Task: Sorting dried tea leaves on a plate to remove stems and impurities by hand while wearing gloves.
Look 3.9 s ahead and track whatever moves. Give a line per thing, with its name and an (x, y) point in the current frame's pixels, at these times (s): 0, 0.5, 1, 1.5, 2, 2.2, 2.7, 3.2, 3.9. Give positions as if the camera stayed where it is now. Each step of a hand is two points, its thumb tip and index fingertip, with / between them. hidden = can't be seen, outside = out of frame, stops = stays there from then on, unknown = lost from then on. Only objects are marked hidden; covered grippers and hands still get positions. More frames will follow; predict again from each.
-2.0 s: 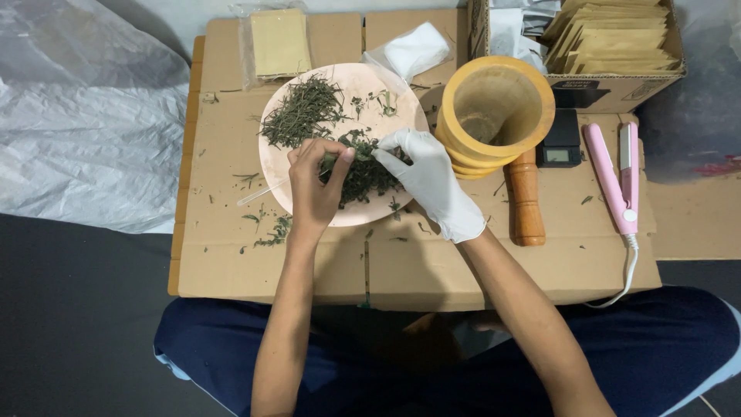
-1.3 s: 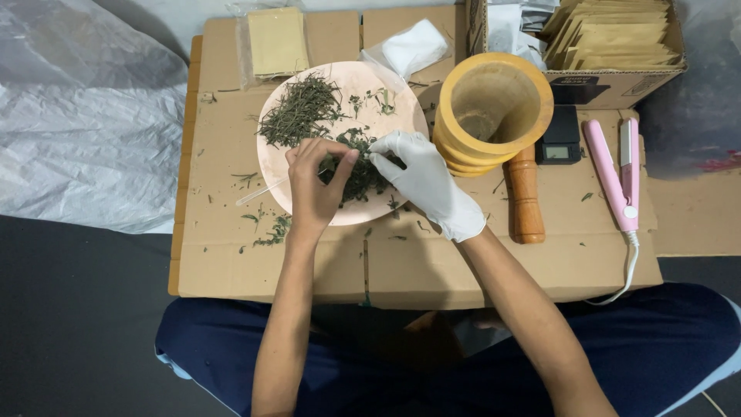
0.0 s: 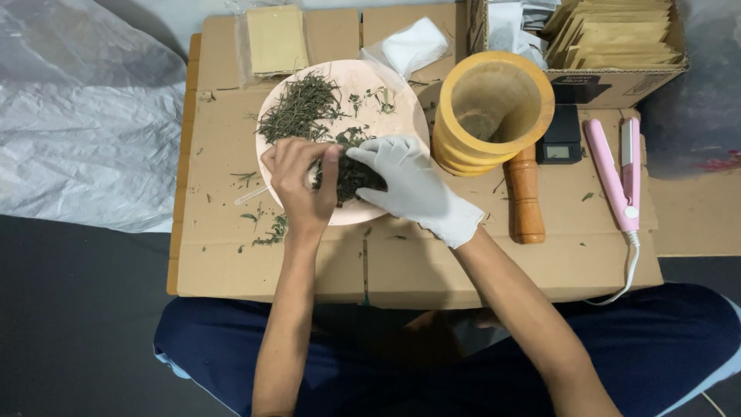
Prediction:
left hand: (337, 144)/(341, 147) (356, 149)/(351, 138) (349, 146)/(345, 147) (335, 144)/(343, 144) (366, 158)/(361, 151) stops
right hand: (359, 193)/(348, 152) (370, 154)/(365, 140) (371, 148)/(367, 138) (373, 147)/(366, 136) (369, 151)/(361, 137) (372, 149)/(364, 135) (368, 150)/(364, 137) (371, 150)/(361, 140) (366, 154)/(365, 149)

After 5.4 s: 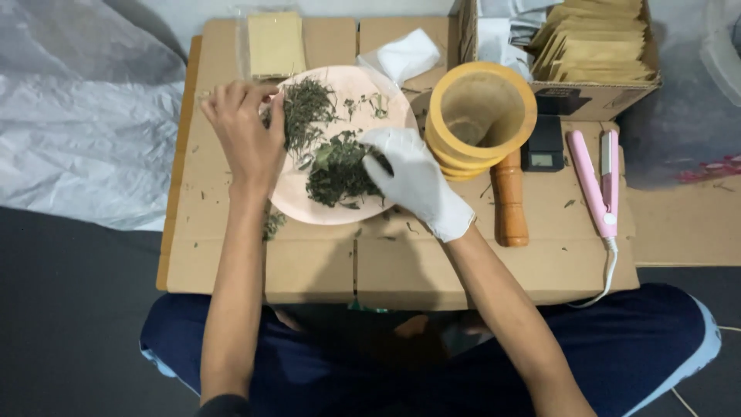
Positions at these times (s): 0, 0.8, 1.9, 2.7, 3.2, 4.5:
bunch of dried green tea leaves: (340, 170) (360, 162) (359, 159) (361, 162) stops
left hand: (283, 94)/(278, 96) (357, 141)/(357, 132) (352, 137)/(349, 135) (355, 139)/(352, 136) (360, 139)/(353, 141) (363, 139)/(359, 135)
right hand: (360, 156)/(363, 141) (362, 155)/(361, 132) (371, 139)/(367, 129) (376, 138)/(370, 129) (378, 129)/(372, 119) (376, 134)/(365, 129)

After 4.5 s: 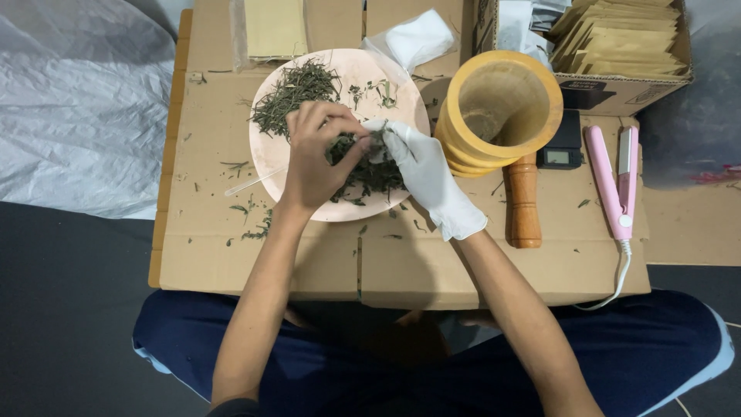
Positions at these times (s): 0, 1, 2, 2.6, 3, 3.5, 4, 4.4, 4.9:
left hand: (371, 138)/(367, 134) (361, 136)/(358, 139) (363, 137)/(362, 139) (350, 124)/(348, 128) (344, 119)/(343, 124) (347, 120)/(346, 126) (369, 146)/(367, 141) (365, 140)/(365, 136) (358, 134)/(353, 132)
right hand: (385, 134)/(373, 127) (370, 148)/(363, 135) (370, 148)/(367, 138) (373, 147)/(368, 137) (376, 148)/(369, 137) (379, 145)/(367, 133) stops

